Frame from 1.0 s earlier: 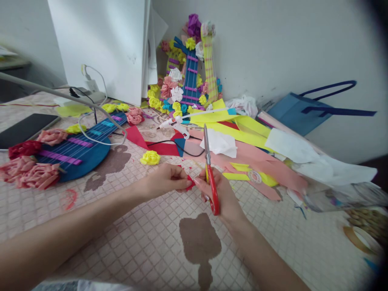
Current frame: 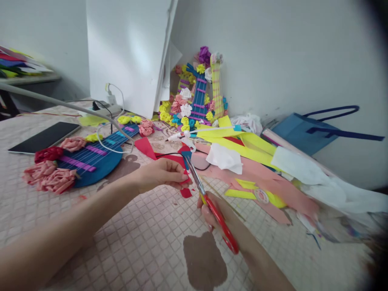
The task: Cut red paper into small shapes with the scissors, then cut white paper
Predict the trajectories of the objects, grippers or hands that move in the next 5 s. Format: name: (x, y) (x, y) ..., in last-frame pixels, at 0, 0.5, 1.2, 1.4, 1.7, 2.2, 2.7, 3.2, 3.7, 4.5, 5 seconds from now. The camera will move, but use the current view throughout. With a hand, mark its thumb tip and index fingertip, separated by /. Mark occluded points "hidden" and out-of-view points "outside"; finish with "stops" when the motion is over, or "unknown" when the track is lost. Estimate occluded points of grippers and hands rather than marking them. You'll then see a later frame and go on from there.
red and yellow handled scissors: (204, 198) (202, 200) (202, 201) (202, 201) (202, 200) (213, 185) (219, 183) (221, 182) (220, 182) (206, 192) (204, 195)
small red paper piece: (186, 173) (182, 171) (183, 172) (182, 172) (182, 172) (190, 189) (196, 198) (198, 194) (197, 196) (187, 166) (187, 166)
left hand: (191, 179)/(185, 180) (187, 175)/(183, 177) (187, 175)/(182, 176) (186, 175)/(183, 176) (186, 175)/(182, 176) (194, 191)/(190, 191) (199, 198)/(196, 200) (202, 197)/(196, 197) (204, 189)/(196, 196) (190, 167)/(180, 169) (190, 166)/(179, 168)
right hand: (197, 207)/(201, 210) (195, 212)/(198, 214) (195, 212)/(201, 215) (195, 212)/(203, 217) (196, 213)/(205, 217) (202, 197)/(207, 201) (200, 199)/(208, 195) (203, 195)/(210, 194) (202, 195)/(210, 194) (197, 201)/(203, 207) (194, 206)/(203, 210)

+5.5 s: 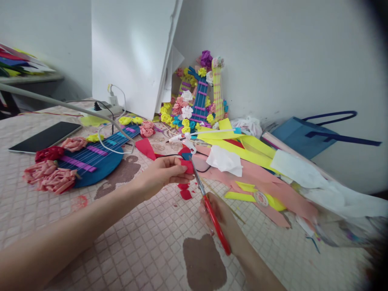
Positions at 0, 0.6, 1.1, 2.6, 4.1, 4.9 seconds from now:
red and yellow handled scissors: (205, 196) (205, 196) (205, 196) (219, 186) (202, 199) (221, 185)
small red paper piece: (188, 167) (187, 165) (186, 163) (196, 191) (185, 167) (196, 194)
left hand: (190, 167)/(180, 169) (189, 164)/(181, 166) (187, 161)/(180, 163) (203, 193)/(193, 196) (189, 166)/(181, 169) (202, 196)/(192, 197)
right hand: (198, 202)/(205, 212) (197, 206)/(206, 212) (198, 205)/(208, 212) (206, 194)/(208, 199) (194, 206)/(201, 213) (205, 196)/(209, 199)

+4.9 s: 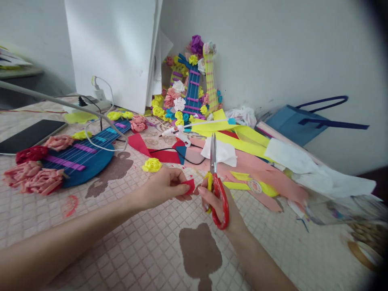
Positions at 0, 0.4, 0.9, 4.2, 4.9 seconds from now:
red and yellow handled scissors: (214, 175) (212, 175) (205, 179) (198, 189) (199, 188)
small red paper piece: (189, 186) (191, 197) (185, 195) (178, 160) (177, 158)
left hand: (196, 187)/(186, 189) (192, 196)/(188, 198) (189, 188)/(188, 190) (182, 159)/(177, 163) (180, 156)/(172, 160)
right hand: (198, 187)/(203, 190) (195, 191)/(203, 189) (191, 196)/(199, 193) (191, 201)/(198, 204) (188, 198)/(200, 203)

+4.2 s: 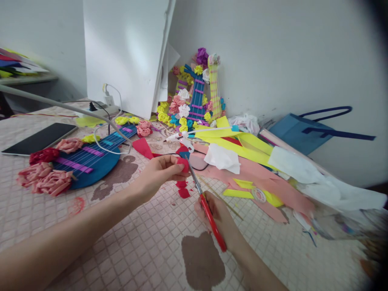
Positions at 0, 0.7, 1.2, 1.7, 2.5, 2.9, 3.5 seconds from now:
red and yellow handled scissors: (202, 196) (202, 195) (203, 195) (203, 194) (213, 186) (220, 185) (223, 184)
small red paper piece: (183, 166) (182, 164) (183, 165) (183, 165) (192, 180) (197, 190) (196, 191)
left hand: (187, 165)/(182, 168) (185, 162)/(177, 166) (186, 164)/(178, 167) (186, 165)/(178, 167) (195, 180)/(187, 183) (200, 189)/(193, 193) (199, 192)/(192, 195)
right hand: (194, 208)/(202, 211) (192, 204)/(203, 210) (194, 204)/(202, 211) (196, 204)/(205, 210) (206, 192)/(205, 200) (199, 196)/(203, 194) (204, 193)/(209, 192)

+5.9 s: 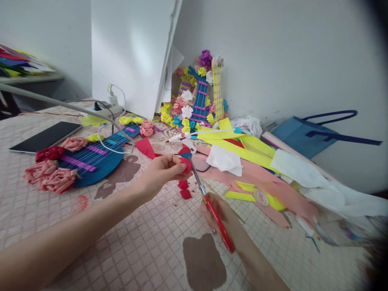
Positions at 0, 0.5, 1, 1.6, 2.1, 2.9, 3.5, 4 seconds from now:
red and yellow handled scissors: (206, 196) (206, 197) (206, 197) (218, 189) (222, 188) (203, 196) stops
small red paper piece: (186, 166) (186, 166) (185, 165) (191, 174) (200, 191) (187, 166) stops
left hand: (188, 164)/(181, 168) (188, 164)/(181, 167) (188, 164)/(180, 167) (194, 175)/(187, 179) (202, 191)/(195, 195) (189, 165)/(180, 169) stops

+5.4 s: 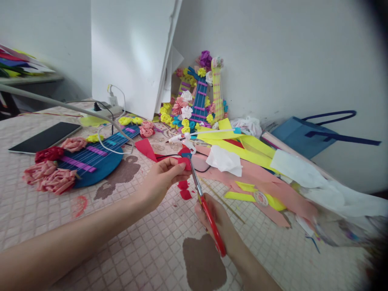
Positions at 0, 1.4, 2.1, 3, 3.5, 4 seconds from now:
red and yellow handled scissors: (201, 197) (227, 187) (234, 195) (218, 192) stops
small red paper piece: (185, 165) (180, 158) (196, 191) (194, 190) (194, 190) (180, 188)
thin wooden stick: (223, 201) (223, 201) (223, 201) (211, 194) (211, 195) (208, 192)
left hand: (188, 164)/(180, 168) (183, 159)/(174, 162) (201, 192)/(191, 195) (195, 189)/(190, 192) (197, 190)/(190, 192) (181, 195)/(176, 194)
right hand: (194, 203)/(202, 213) (225, 196)/(229, 194) (240, 206)/(238, 200) (226, 199)/(225, 200) (224, 197)/(224, 201) (212, 199)/(209, 201)

